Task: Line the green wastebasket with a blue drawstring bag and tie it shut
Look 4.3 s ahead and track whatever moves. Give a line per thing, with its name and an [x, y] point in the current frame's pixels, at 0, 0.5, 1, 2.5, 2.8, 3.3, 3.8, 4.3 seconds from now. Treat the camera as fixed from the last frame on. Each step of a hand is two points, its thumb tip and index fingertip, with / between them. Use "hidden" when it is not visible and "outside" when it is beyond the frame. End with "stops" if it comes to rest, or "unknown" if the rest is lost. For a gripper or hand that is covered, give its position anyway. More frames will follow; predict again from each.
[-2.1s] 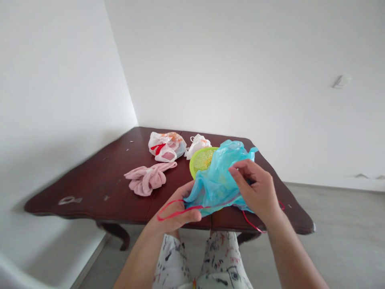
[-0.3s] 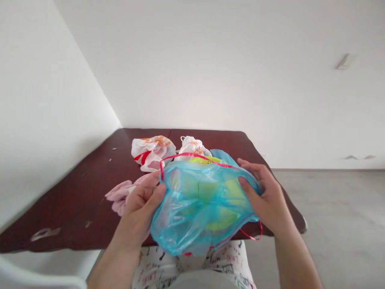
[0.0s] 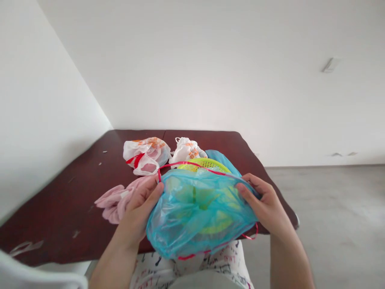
blue drawstring bag: [199, 210] [201, 183] [200, 185] [200, 194] [202, 192] [201, 192] [201, 190] [202, 197]
left hand: [169, 185]/[169, 183] [175, 164]/[174, 163] [176, 174]/[169, 180] [172, 218]/[178, 221] [154, 216]/[163, 212] [193, 248]/[185, 222] [196, 244]/[188, 219] [152, 167]/[146, 138]
right hand: [234, 182]/[237, 190] [228, 162]/[227, 162] [232, 173]/[230, 170] [230, 214]/[223, 214] [245, 205]/[241, 198] [208, 207]/[221, 212] [194, 210]/[201, 200] [265, 190]/[255, 193]

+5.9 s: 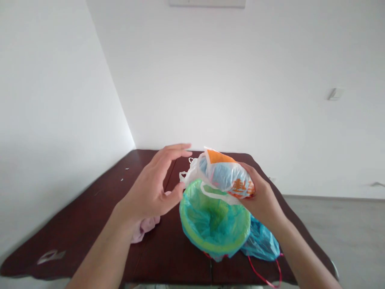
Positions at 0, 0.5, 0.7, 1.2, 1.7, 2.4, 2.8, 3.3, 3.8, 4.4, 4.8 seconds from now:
blue drawstring bag: [215, 221] [215, 221] [215, 221] [215, 221] [215, 221] [217, 214] [216, 213] [217, 215] [220, 222] [216, 215] [218, 210]
white and orange plastic bag: [224, 173] [231, 199] [221, 199] [215, 220] [213, 218] [212, 225] stops
right hand: [233, 189]/[232, 166] [231, 206]/[252, 177] [209, 228]/[240, 187] [220, 236]/[208, 207] [216, 221]/[216, 228] [246, 247]/[239, 242] [243, 242]/[242, 248] [243, 240]/[250, 246] [252, 233]/[259, 245] [249, 199]/[256, 209] [236, 179]/[240, 182]

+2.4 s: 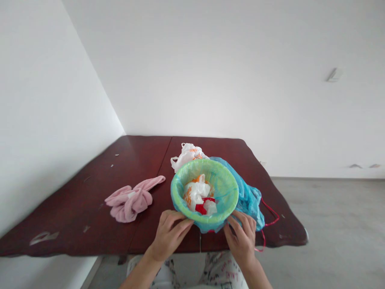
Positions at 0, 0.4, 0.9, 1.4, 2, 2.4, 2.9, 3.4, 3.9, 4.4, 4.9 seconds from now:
left hand: [185, 221]/[191, 222] [183, 226]/[188, 230] [184, 217]/[177, 220] [189, 236]/[175, 223] [167, 175]/[164, 183] [173, 148]/[177, 153] [170, 165]/[168, 163] [182, 168]/[183, 162] [191, 167]/[186, 169] [191, 154]/[185, 163] [177, 149]/[181, 152]
right hand: [231, 222]/[225, 218] [227, 218]/[226, 222] [227, 216]/[234, 221] [235, 209]/[241, 220] [237, 180]/[243, 189] [225, 162]/[229, 165] [228, 175]/[226, 176] [231, 169]/[230, 164] [235, 185]/[241, 187] [219, 200]/[219, 190] [213, 197]/[210, 196]

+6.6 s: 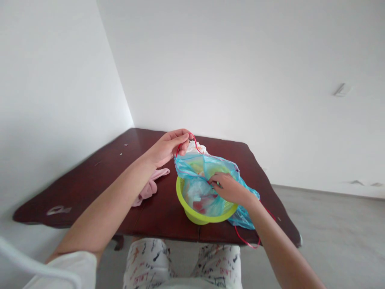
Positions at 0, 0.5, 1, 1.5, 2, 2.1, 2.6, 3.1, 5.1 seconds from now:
blue drawstring bag: [206, 181] [206, 183] [218, 183] [243, 206] hidden hidden hidden hidden hidden
left hand: [192, 136]/[192, 140] [191, 136]/[190, 140] [166, 118]/[167, 121] [184, 127]/[168, 92] [279, 195]/[265, 123] [273, 189]/[260, 129] [257, 179]/[248, 123] [284, 176]/[271, 128] [247, 232]/[289, 243]
right hand: [213, 183]/[209, 187] [215, 185]/[214, 185] [269, 191]/[280, 200] [294, 166]/[316, 192] [271, 127]/[282, 164] [299, 118]/[294, 164] [333, 125]/[304, 143] [287, 114]/[284, 118] [248, 161]/[236, 172]

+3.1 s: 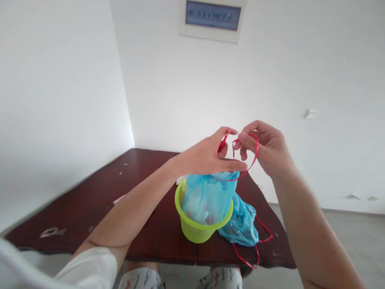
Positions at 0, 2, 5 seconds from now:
blue drawstring bag: [208, 195] [214, 269] [208, 165]
green mesh wastebasket: [203, 211] [203, 211] [210, 218]
left hand: [246, 173]/[240, 144] [226, 211]/[252, 216] [179, 201]/[183, 202]
right hand: [237, 136]/[243, 137] [228, 166]/[223, 178] [211, 171]/[213, 168]

